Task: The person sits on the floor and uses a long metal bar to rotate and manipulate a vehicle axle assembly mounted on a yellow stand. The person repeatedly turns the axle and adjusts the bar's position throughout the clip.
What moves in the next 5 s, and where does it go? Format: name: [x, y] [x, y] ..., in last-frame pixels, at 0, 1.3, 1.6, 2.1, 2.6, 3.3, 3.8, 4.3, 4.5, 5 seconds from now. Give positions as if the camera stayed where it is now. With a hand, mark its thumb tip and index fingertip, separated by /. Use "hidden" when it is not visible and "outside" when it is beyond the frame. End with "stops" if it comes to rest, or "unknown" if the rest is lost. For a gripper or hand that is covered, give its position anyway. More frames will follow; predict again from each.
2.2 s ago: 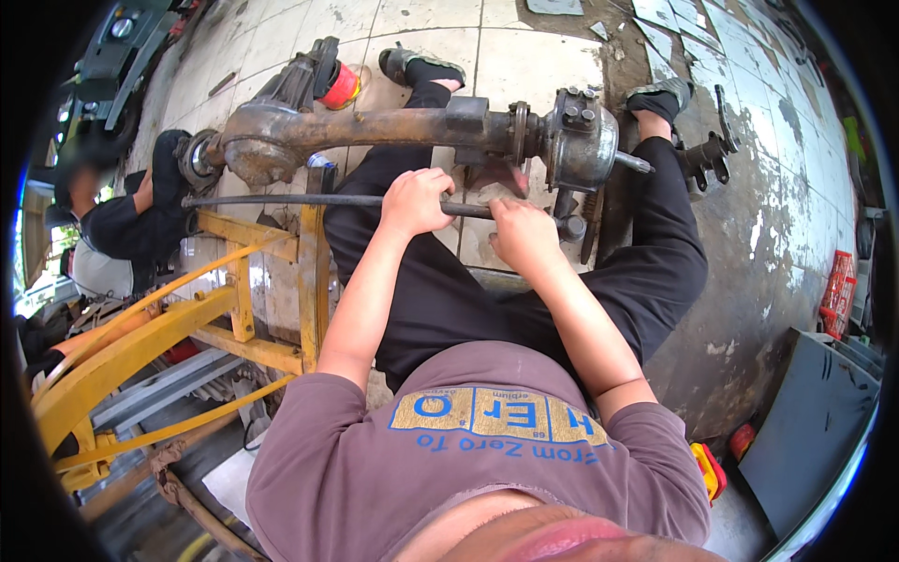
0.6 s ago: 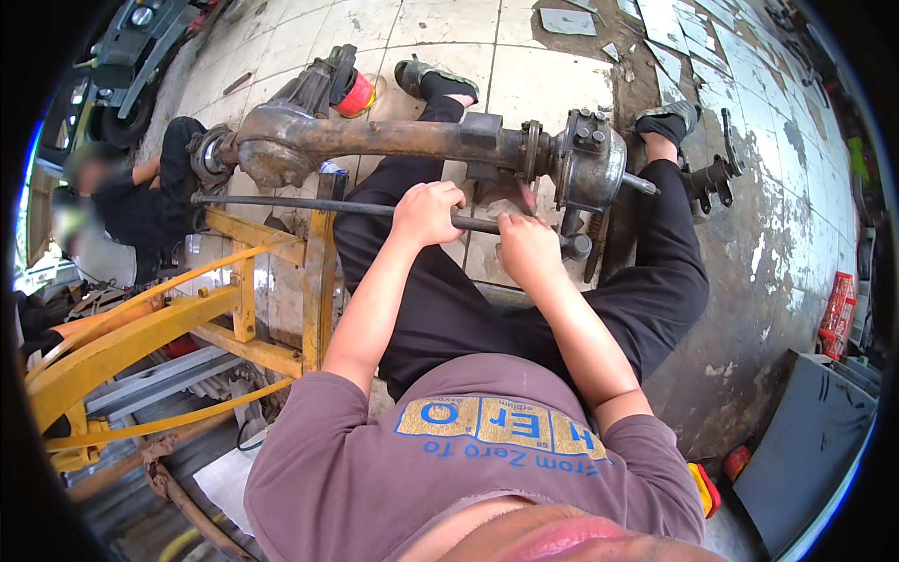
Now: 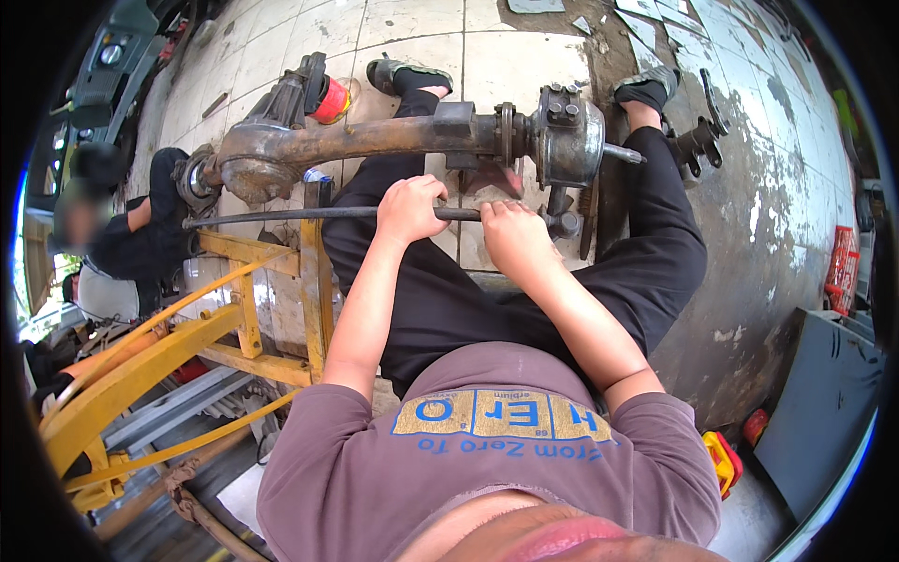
brown sandpaper strip: hidden hidden hidden hidden hidden [596, 188] [524, 200] [530, 206] [543, 213] [543, 236]
left hand: [446, 214]/[442, 199] [446, 213]/[443, 199] [448, 213]/[445, 200] [448, 211]/[445, 198] [450, 210]/[447, 197] [509, 242]/[515, 195] [513, 241]/[521, 209] [508, 204]/[509, 200] [525, 209]/[521, 201] [529, 243]/[527, 234]
right hand: [498, 227]/[495, 217] [493, 229]/[485, 212] [494, 226]/[486, 210] [499, 220]/[492, 209] [505, 218]/[492, 206] [589, 200]/[597, 186] [527, 255]/[528, 249] [556, 241]/[545, 209] [541, 232]/[535, 190] [556, 281]/[533, 229]

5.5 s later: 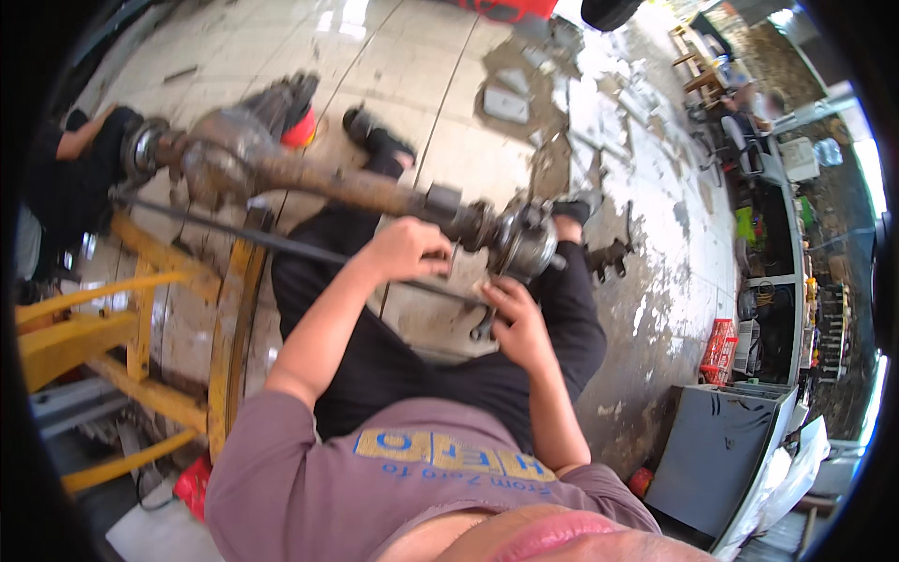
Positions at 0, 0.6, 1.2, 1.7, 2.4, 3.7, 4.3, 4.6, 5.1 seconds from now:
long dark metal tie rod: [288, 244] [305, 258] [291, 255] stops
left hand: [443, 272]/[444, 258] [425, 263]/[425, 253] stops
right hand: [495, 320]/[482, 284] [459, 319]/[463, 288] [439, 309]/[441, 291] [438, 308]/[445, 308] [440, 303]/[447, 306] [442, 305]/[447, 305] [438, 307]/[445, 306] [441, 302]/[446, 301] [430, 306]/[435, 294]

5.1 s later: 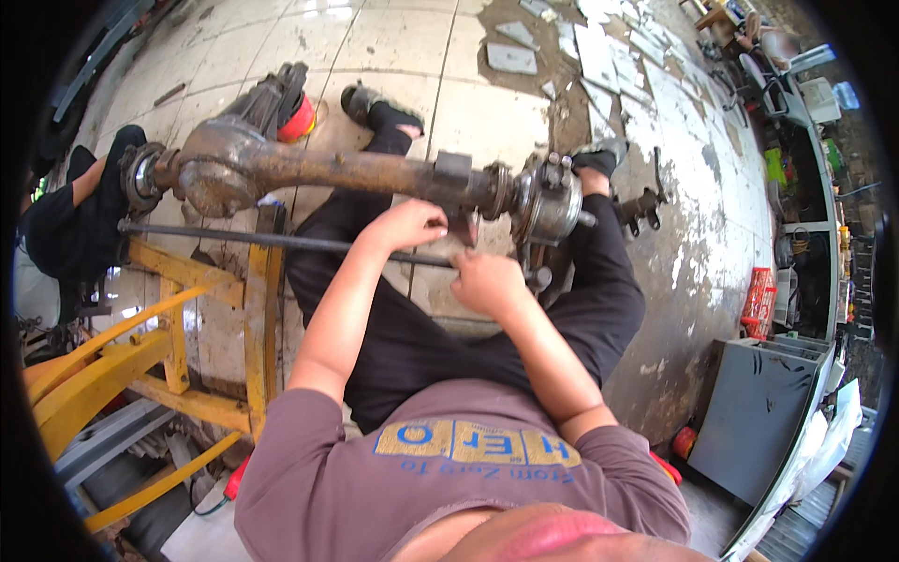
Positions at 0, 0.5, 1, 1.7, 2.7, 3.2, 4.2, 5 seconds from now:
brown sandpaper strip: hidden hidden hidden [468, 261] [489, 262] [490, 264] [498, 267] hidden
right hand: [458, 279]/[463, 265] [461, 277]/[469, 270] [464, 278]/[471, 268] [479, 286]/[475, 252] [493, 291]/[495, 259] [491, 295]/[494, 257] [495, 296]/[506, 264] [497, 297]/[502, 265]

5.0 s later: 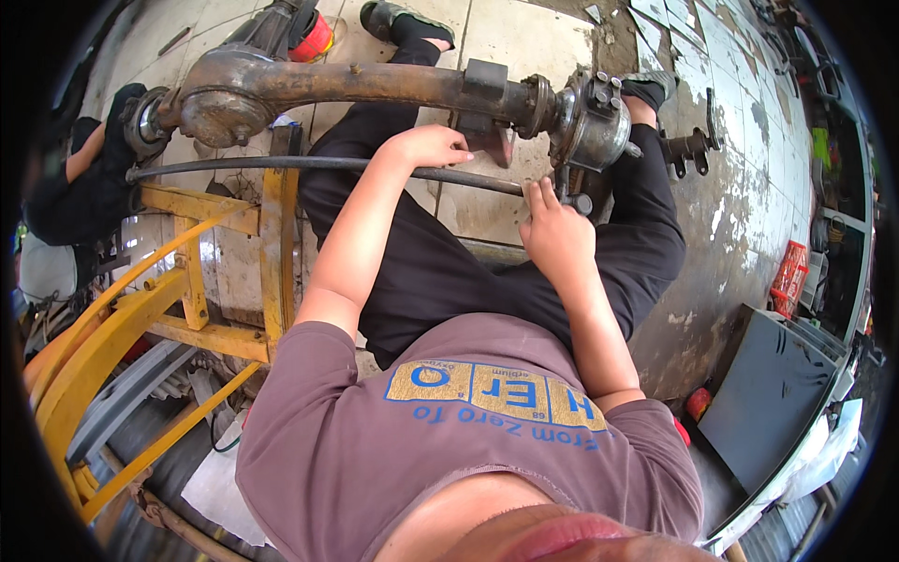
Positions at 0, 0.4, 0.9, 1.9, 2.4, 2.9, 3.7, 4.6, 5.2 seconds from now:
long dark metal tie rod: [343, 163] [343, 161] [337, 160] [335, 162] [329, 162] [320, 154] [359, 162] [342, 160] [343, 163]
brown sandpaper strip: hidden hidden hidden hidden hidden [455, 155] [469, 209] hidden hidden
left hand: [470, 160]/[461, 153] [472, 159]/[462, 154] [472, 159]/[461, 154] [469, 158]/[458, 154] [471, 159]/[462, 156] [447, 168]/[455, 128] [444, 228]/[451, 227] [410, 169]/[403, 169] [411, 180]/[401, 166]
right hand: [530, 221]/[537, 187] [531, 212]/[540, 175] [532, 220]/[540, 179] [522, 215]/[527, 179] [516, 208]/[516, 173] [478, 168]/[462, 149] [473, 206]/[482, 164] [460, 204]/[453, 159] [463, 197]/[456, 161]

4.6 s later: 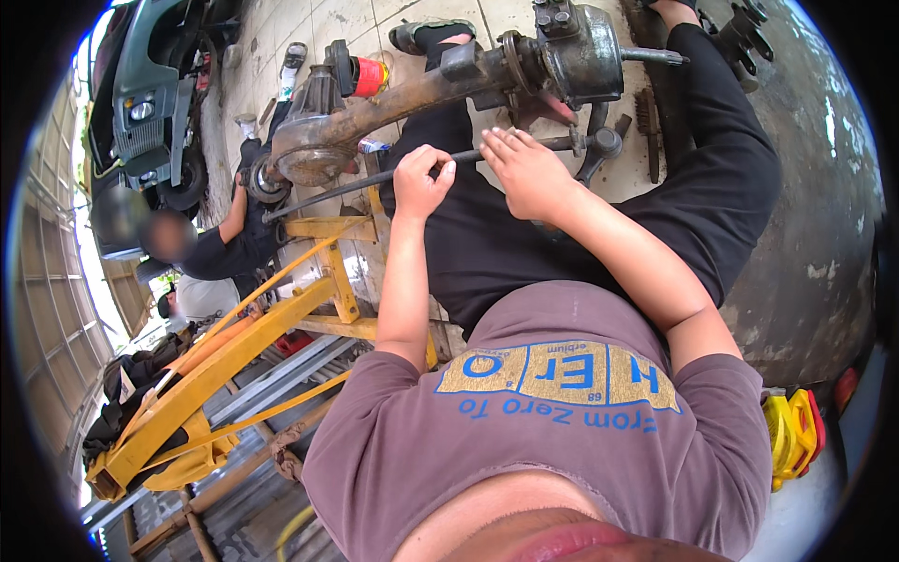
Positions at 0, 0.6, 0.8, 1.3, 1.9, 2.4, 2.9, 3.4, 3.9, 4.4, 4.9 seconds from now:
left hand: [451, 163]/[446, 165] [466, 171]/[450, 162] [463, 165]/[450, 158] [465, 169]/[449, 163] [465, 169]/[449, 164] [466, 169]/[453, 162] [468, 164]/[454, 159] [472, 161]/[461, 156] stops
right hand: [508, 179]/[487, 142] [510, 172]/[494, 142] [505, 169]/[489, 137] [480, 178]/[492, 141] [515, 167]/[505, 133] [532, 173]/[503, 152] [521, 165]/[499, 140] [515, 159]/[505, 143] [527, 159]/[511, 143] [523, 158]/[508, 142] [532, 156]/[518, 144]

